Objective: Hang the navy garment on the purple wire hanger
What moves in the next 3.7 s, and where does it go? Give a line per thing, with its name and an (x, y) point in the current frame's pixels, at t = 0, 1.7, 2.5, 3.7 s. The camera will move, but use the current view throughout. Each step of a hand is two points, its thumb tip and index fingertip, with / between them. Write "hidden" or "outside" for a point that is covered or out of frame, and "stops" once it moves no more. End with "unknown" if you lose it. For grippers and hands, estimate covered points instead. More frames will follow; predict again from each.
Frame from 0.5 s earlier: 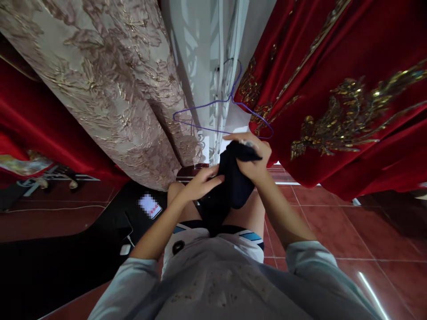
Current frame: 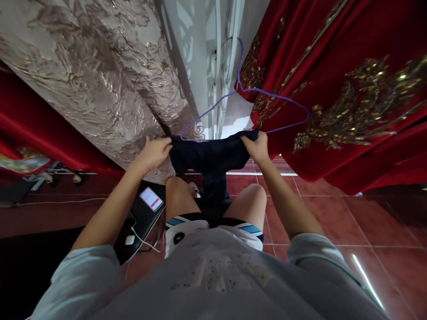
navy garment: (213, 160) (236, 141) (213, 145) (209, 135)
purple wire hanger: (237, 102) (223, 94) (192, 93) (214, 95)
left hand: (173, 147)/(173, 149) (206, 102)/(219, 103) (174, 111)/(167, 96) (213, 152)/(205, 158)
right hand: (239, 134)/(243, 138) (276, 161)/(261, 164) unknown

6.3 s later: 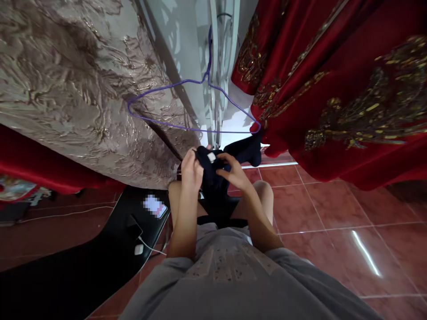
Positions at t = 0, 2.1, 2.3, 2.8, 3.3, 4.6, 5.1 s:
navy garment: (217, 173) (225, 145) (229, 142) (216, 197) (218, 143) (228, 143) (224, 140)
purple wire hanger: (204, 95) (210, 96) (211, 92) (188, 164) (249, 93) (259, 84) (238, 72)
left hand: (195, 151)/(200, 154) (174, 112)/(169, 106) (174, 114)/(170, 114) (208, 138)/(216, 137) (162, 122)/(190, 127) (185, 144)/(186, 140) (179, 143)/(178, 141)
right hand: (217, 171)/(215, 164) (267, 120)/(247, 123) (337, 88)/(275, 93) (220, 161)/(215, 137) (266, 131)/(287, 97) (271, 135)/(297, 100) (271, 125)/(289, 81)

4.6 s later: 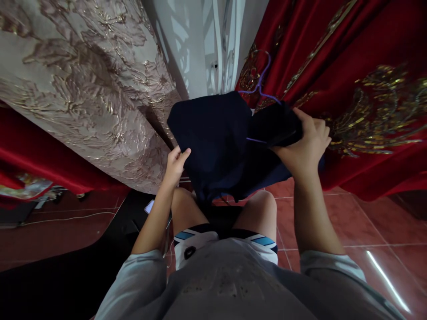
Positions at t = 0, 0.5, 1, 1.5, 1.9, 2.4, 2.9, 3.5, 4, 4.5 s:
navy garment: (230, 149) (227, 147) (227, 152) (225, 150) (226, 152) (230, 159) (236, 148) (227, 187) (219, 177) (227, 171)
purple wire hanger: (257, 100) (239, 89) (241, 107) (236, 113) (236, 113) (236, 113) (236, 113) (236, 113) (236, 113) (251, 112)
left hand: (191, 150)/(192, 146) (186, 149)/(185, 147) (193, 172)/(190, 168) (224, 184)/(223, 185) (231, 175)/(230, 179) (231, 134)/(229, 133) (191, 157)/(188, 164) (218, 162)/(217, 157) (207, 193)/(206, 191) (190, 158)/(187, 162)
right hand: (270, 143)/(293, 113) (269, 134)/(284, 97) (230, 164)/(235, 163) (224, 180)/(224, 189) (242, 121)/(236, 136) (234, 140)/(230, 151) (234, 164)/(230, 172) (223, 171)/(223, 173) (231, 146)/(228, 144) (256, 146)/(262, 152)

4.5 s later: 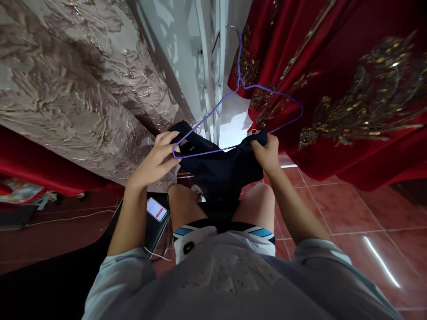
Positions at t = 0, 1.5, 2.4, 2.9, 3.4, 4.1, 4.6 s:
navy garment: (220, 167) (237, 155) (213, 195) (214, 143) (225, 155) (225, 148) (222, 147)
purple wire hanger: (239, 102) (227, 104) (202, 188) (191, 73) (205, 108) stops
left hand: (180, 155)/(178, 159) (189, 123)/(190, 118) (200, 200)/(206, 200) (170, 137)/(175, 121) (208, 166)/(209, 161) (208, 172)/(193, 162) (214, 174)/(213, 171)
right hand: (250, 139)/(256, 145) (306, 104)/(281, 113) (233, 169)/(230, 142) (281, 79)/(274, 91) (284, 142)/(297, 138) (218, 175)/(219, 184) (216, 159)/(217, 173)

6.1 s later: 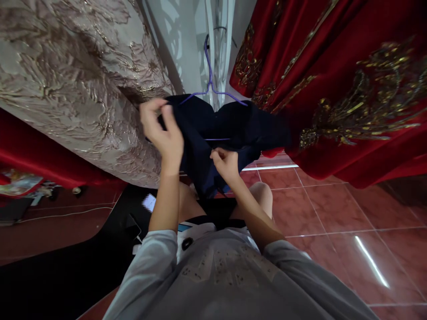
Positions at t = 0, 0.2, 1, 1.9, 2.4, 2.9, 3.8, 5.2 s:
navy garment: (220, 138) (216, 140) (210, 169) (219, 161) (244, 150) (240, 134) (187, 196) (237, 131)
purple wire hanger: (211, 100) (211, 100) (211, 100) (218, 99) (217, 101) (211, 88) (201, 154) (249, 69)
left hand: (162, 108)/(162, 108) (155, 129)/(158, 125) (205, 177)/(204, 178) (172, 124)/(177, 118) (183, 114)/(187, 118) (183, 120)/(180, 120) (226, 145)/(232, 144) (219, 162)/(230, 140)
right hand: (212, 150)/(212, 159) (208, 160)/(207, 168) (213, 140)/(209, 138) (256, 138)/(256, 119) unknown

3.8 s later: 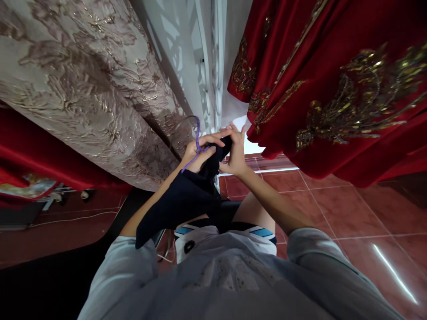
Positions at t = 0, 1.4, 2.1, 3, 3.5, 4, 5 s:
navy garment: (187, 196) (233, 133) (230, 147) (227, 140) (223, 140) (223, 145) (228, 145)
purple wire hanger: (195, 153) (238, 79) (222, 101) stops
left hand: (221, 146)/(228, 145) (218, 164)/(227, 142) (213, 158)/(214, 149) (210, 159)/(211, 149) (219, 172)/(219, 172) (225, 168)/(228, 170) (190, 154)/(194, 153)
right hand: (210, 158)/(224, 126) (310, 106)/(297, 122) (291, 116)/(281, 129) (217, 148)/(216, 160) (221, 165)/(222, 177) (233, 101)/(225, 120) (224, 158)/(222, 166)

